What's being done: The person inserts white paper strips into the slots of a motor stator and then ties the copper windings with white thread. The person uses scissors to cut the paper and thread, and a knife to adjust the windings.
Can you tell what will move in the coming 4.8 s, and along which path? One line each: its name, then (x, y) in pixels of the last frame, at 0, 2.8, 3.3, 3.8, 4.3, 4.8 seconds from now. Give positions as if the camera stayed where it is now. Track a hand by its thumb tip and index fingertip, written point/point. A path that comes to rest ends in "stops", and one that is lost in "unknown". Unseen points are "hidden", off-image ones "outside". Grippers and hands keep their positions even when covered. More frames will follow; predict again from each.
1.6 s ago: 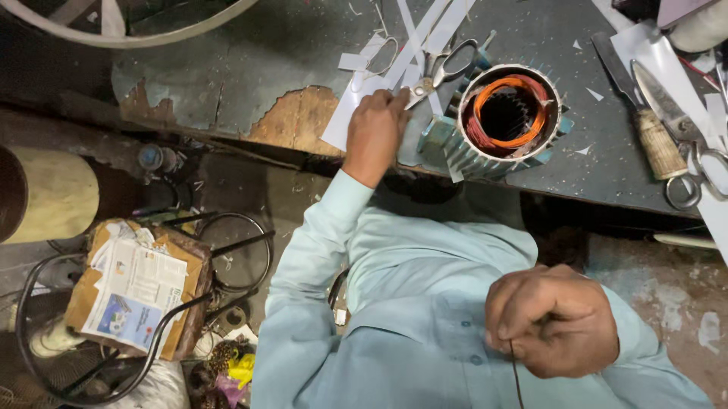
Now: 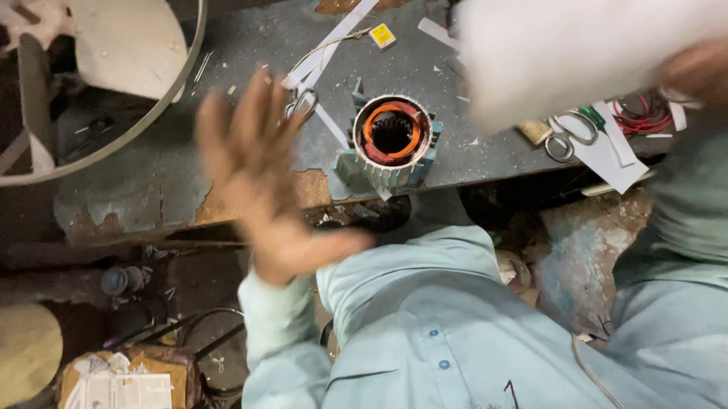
white thread spool: (569, 57) (299, 130) stops
length of white thread: hidden (257, 300) (240, 282) (209, 248) (137, 169) (233, 279)
left hand: (352, 244)/(234, 133) outside unknown

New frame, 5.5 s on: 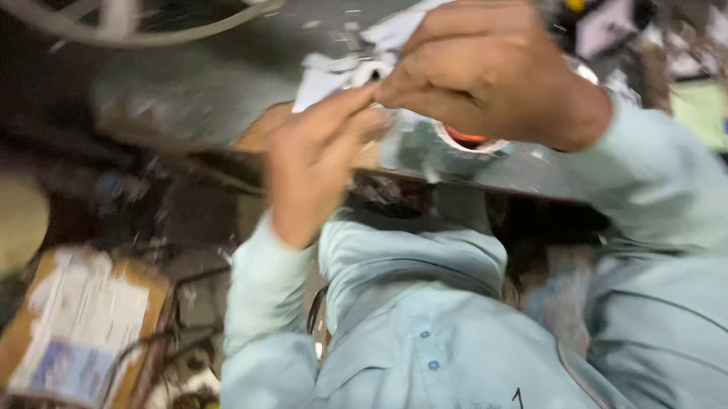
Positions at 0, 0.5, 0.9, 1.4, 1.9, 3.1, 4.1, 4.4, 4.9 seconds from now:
large steel tailor scissors: (597, 136) (611, 139) (629, 174) (381, 180) (383, 156) (557, 157) stops
length of white thread: (379, 100) (260, 152) (309, 110) (338, 169) (367, 177) (433, 241) (438, 223) (439, 221) (449, 232)
left hand: (371, 119)/(372, 81) (210, 166)/(217, 167) (273, 117)/(272, 107) (312, 171)/(313, 158) (367, 140)/(373, 140) (428, 233)/(427, 226) (438, 228)/(432, 227) (431, 223)/(433, 216) (436, 235)/(451, 221)
right hand: (406, 95)/(406, 88) (630, 176)/(632, 169) (609, 192)/(615, 190) (423, 231)/(389, 225) (435, 203)/(393, 208) (440, 251)/(434, 247) (448, 224)/(440, 222) (451, 222)/(447, 222) (449, 237)/(447, 238)

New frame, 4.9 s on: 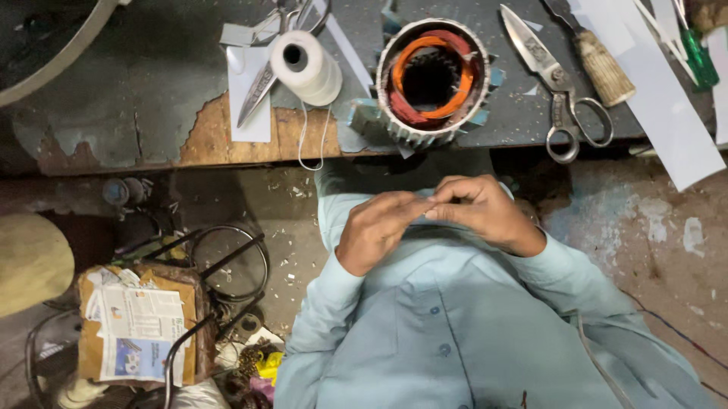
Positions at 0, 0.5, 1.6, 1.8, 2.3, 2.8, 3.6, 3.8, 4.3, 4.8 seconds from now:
length of white thread: (430, 208) (452, 215) (441, 224) (412, 219) (421, 193) (416, 193) (425, 181) (420, 189) (433, 183) (434, 186)
thin wire lacing needle: hidden hidden hidden hidden (413, 191) (411, 190) (418, 179) (418, 188) (429, 182) (431, 185)
left hand: (415, 217)/(427, 201) (445, 223)/(448, 210) outside (476, 270)/(484, 263) (411, 194)/(409, 187) (410, 190)/(408, 184) (409, 181)/(410, 169) (414, 185)/(417, 170) (418, 188)/(418, 176) (424, 192)/(420, 190)
right hand: (432, 211)/(431, 211) (456, 217)/(456, 209) (500, 225)/(494, 223) (470, 210)/(465, 205) (425, 190)/(423, 180) (424, 192)/(417, 179) (430, 190)/(428, 184) (431, 197)/(430, 191) (440, 185)/(439, 178) (442, 189)/(445, 177)

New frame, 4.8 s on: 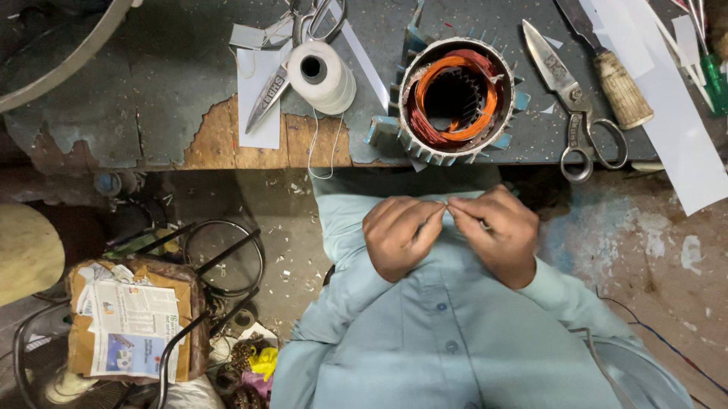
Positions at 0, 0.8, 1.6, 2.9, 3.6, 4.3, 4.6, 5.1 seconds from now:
motor stator with copper windings: (453, 100) (462, 120) (462, 147) (434, 107) (433, 100) (429, 98) (429, 98) (431, 92)
length of white thread: (447, 206) (530, 128) (492, 156) (444, 182) (445, 179) (445, 177) (446, 175) (462, 167)
thin wire lacing needle: (445, 204) hidden (491, 160) hidden hidden hidden hidden hidden
left hand: (438, 211)/(434, 209) (378, 168)/(384, 141) (386, 197)/(388, 187) (405, 167)/(394, 153) (414, 156)/(404, 138) (415, 156)/(405, 138) (419, 164)/(410, 141) (447, 150)/(437, 142)
right hand: (454, 208)/(459, 196) (546, 135)/(546, 121) (511, 195)/(495, 157) (457, 115)/(462, 115) (466, 110)/(468, 108) (457, 112)/(462, 109) (459, 115)/(464, 111) (457, 124)/(464, 117)

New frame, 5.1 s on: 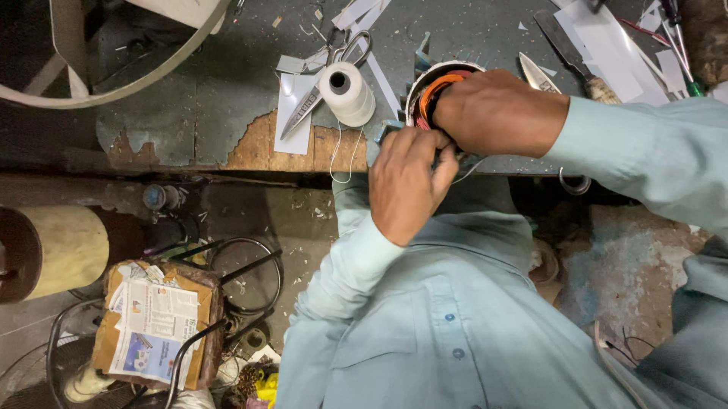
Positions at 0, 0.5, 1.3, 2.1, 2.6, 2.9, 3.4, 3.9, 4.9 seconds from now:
motor stator with copper windings: (438, 105) (451, 112) stops
length of white thread: (466, 173) (457, 182) (447, 139) (355, 224) (380, 213) (449, 173) (451, 168) (443, 176) (487, 172)
left hand: (449, 149)/(440, 142) (440, 160)/(434, 143) (429, 164)/(437, 143) unknown
right hand: (462, 134)/(468, 129) (464, 148)/(457, 127) (463, 148)/(463, 142) (529, 151)/(513, 146) (536, 148)/(517, 137) (450, 239)/(436, 217) (440, 212)/(444, 217) (445, 234)/(439, 232) (528, 231)/(512, 219)

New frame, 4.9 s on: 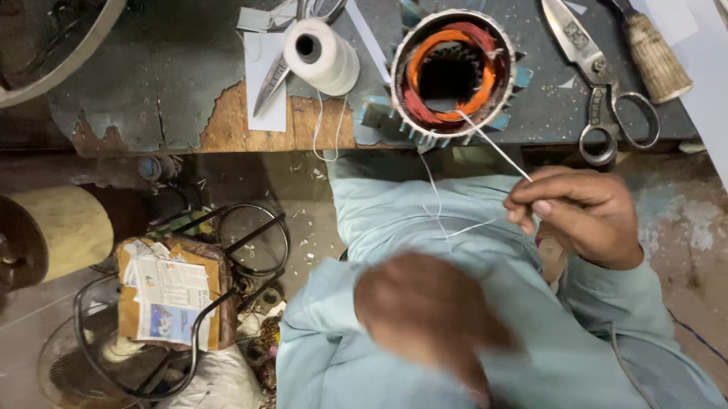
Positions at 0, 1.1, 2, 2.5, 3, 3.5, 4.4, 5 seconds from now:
length of white thread: (495, 148) (399, 187) (479, 133) (455, 146) (461, 154) (469, 120) (467, 140) (437, 134)
left hand: (469, 385)/(487, 369) (351, 280)/(353, 274) (423, 147)/(413, 143) (454, 233)/(448, 214) (428, 154)/(437, 133) (402, 162)/(403, 157) (432, 136)/(441, 117) (428, 121)/(435, 104)
right hand: (541, 208)/(523, 196) (521, 118)/(512, 124) (511, 179)/(510, 166) (457, 165)/(464, 154) (475, 143)/(497, 146) (509, 108)/(542, 107) (522, 147)/(501, 156) (458, 140)/(456, 120)

